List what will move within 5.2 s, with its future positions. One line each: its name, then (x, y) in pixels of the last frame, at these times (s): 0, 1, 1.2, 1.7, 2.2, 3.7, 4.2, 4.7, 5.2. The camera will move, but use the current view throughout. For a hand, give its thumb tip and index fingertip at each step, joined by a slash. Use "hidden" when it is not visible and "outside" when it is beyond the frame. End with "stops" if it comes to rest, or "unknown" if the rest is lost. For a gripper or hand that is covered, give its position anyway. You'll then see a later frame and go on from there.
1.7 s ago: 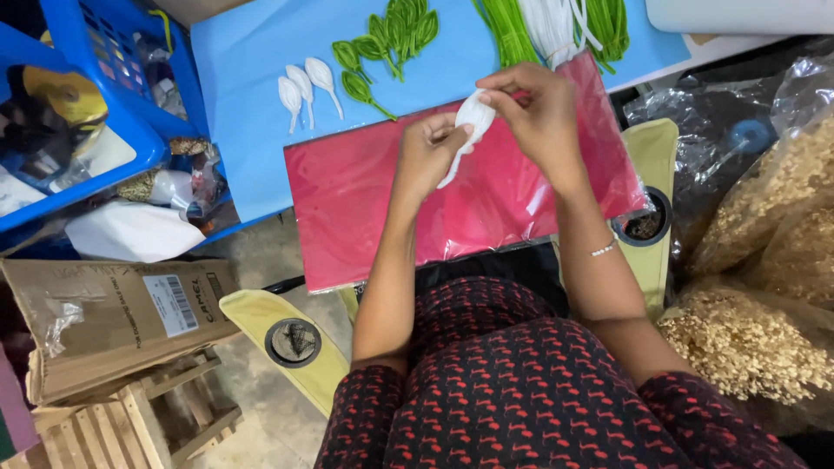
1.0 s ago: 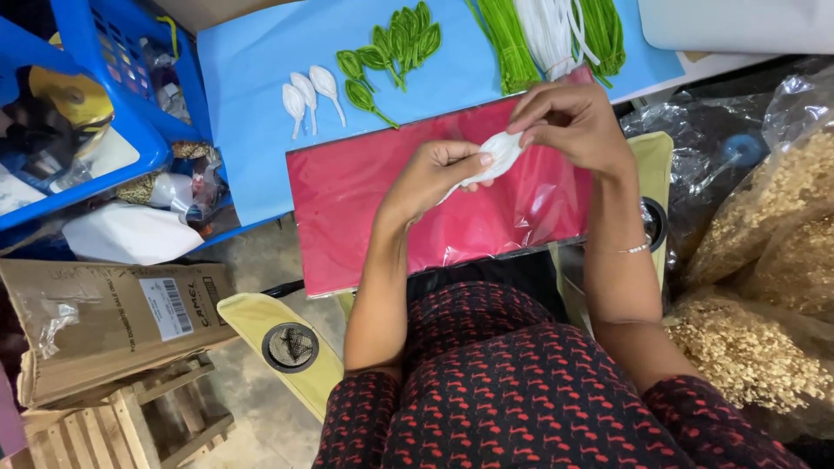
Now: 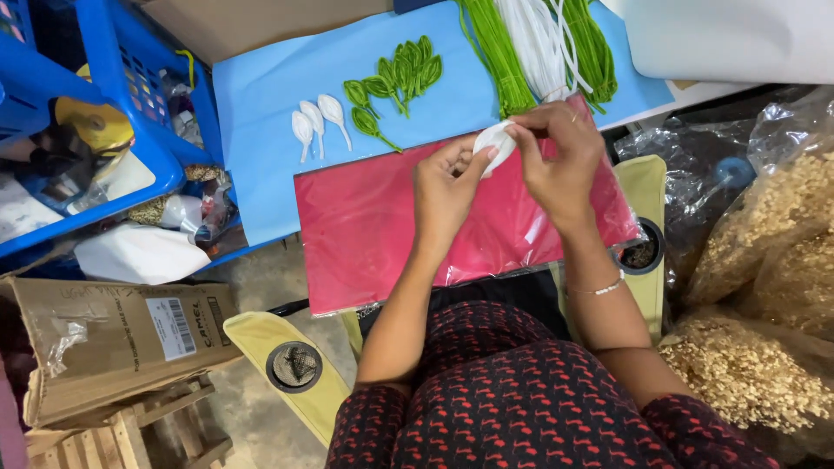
white pipe cleaner petal: (494, 146) (493, 136) (489, 132) (480, 130) (485, 139) (456, 110) (464, 118) (499, 136) (490, 117)
left hand: (497, 150)/(494, 140) (477, 142)/(479, 121) (473, 141)/(475, 115) (477, 129)/(478, 104) (474, 132)/(487, 111) (444, 96)/(445, 78) (456, 105)/(459, 88) (491, 121)/(492, 96) (475, 110)/(477, 84)
right hand: (505, 123)/(512, 120) (495, 117)/(503, 116) (495, 112)/(497, 105) (499, 111)/(494, 107) (500, 113)/(491, 115) (478, 169)/(479, 162) (487, 173)/(483, 167) (512, 135)/(507, 133) (505, 164)/(501, 149)

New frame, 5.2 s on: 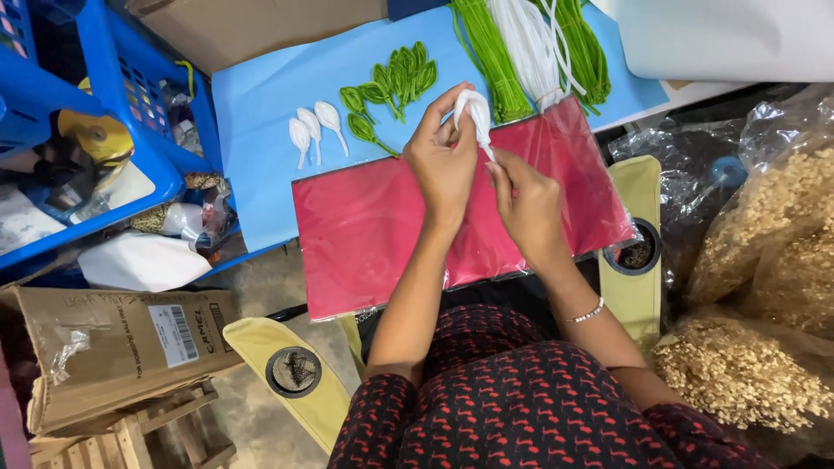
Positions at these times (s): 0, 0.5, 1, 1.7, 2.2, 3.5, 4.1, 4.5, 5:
white pipe cleaner petal: (478, 120) (477, 122) (503, 141) (491, 128) (488, 124) (458, 138) (465, 137) (470, 134) (476, 122)
left hand: (463, 113)/(464, 88) (465, 110)/(466, 87) (495, 127)/(502, 106) (475, 124)/(490, 96) (471, 126)/(484, 95) (449, 134)/(450, 112) (467, 133)/(463, 114) (463, 133)/(472, 98) (465, 134)/(459, 120)
right hand: (495, 166)/(491, 152) (482, 166)/(493, 131) (508, 115)/(515, 110) (481, 130)/(485, 127) (478, 130)/(487, 113) (467, 138)/(471, 130) (466, 156)/(473, 153) (471, 150)/(478, 149) (478, 139)/(486, 138)

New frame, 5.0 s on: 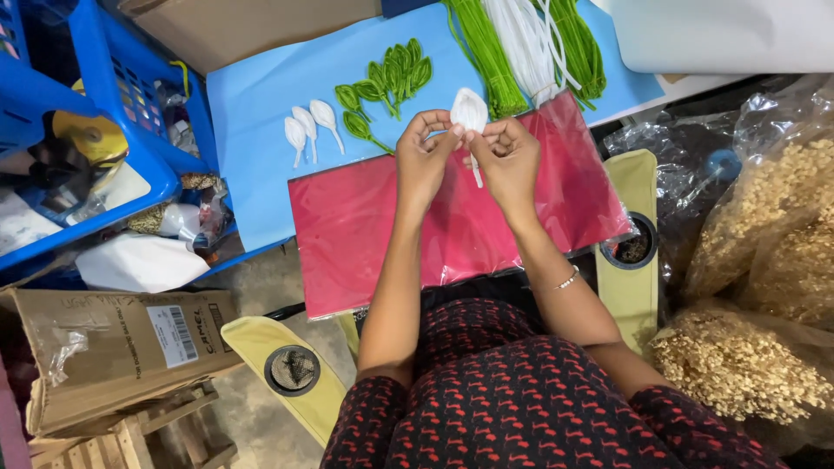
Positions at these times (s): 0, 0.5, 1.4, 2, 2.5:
white pipe cleaner petal: (469, 116) (471, 118) (455, 137) (444, 128) (442, 125)
left hand: (458, 129)/(452, 115) (463, 129)/(449, 96) (459, 127)/(467, 101) (439, 114)/(444, 94) (448, 146)/(441, 131)
right hand: (471, 134)/(479, 132) (480, 133)/(483, 131) (460, 156)/(467, 148) (460, 164)/(457, 155) (449, 171)/(450, 177)

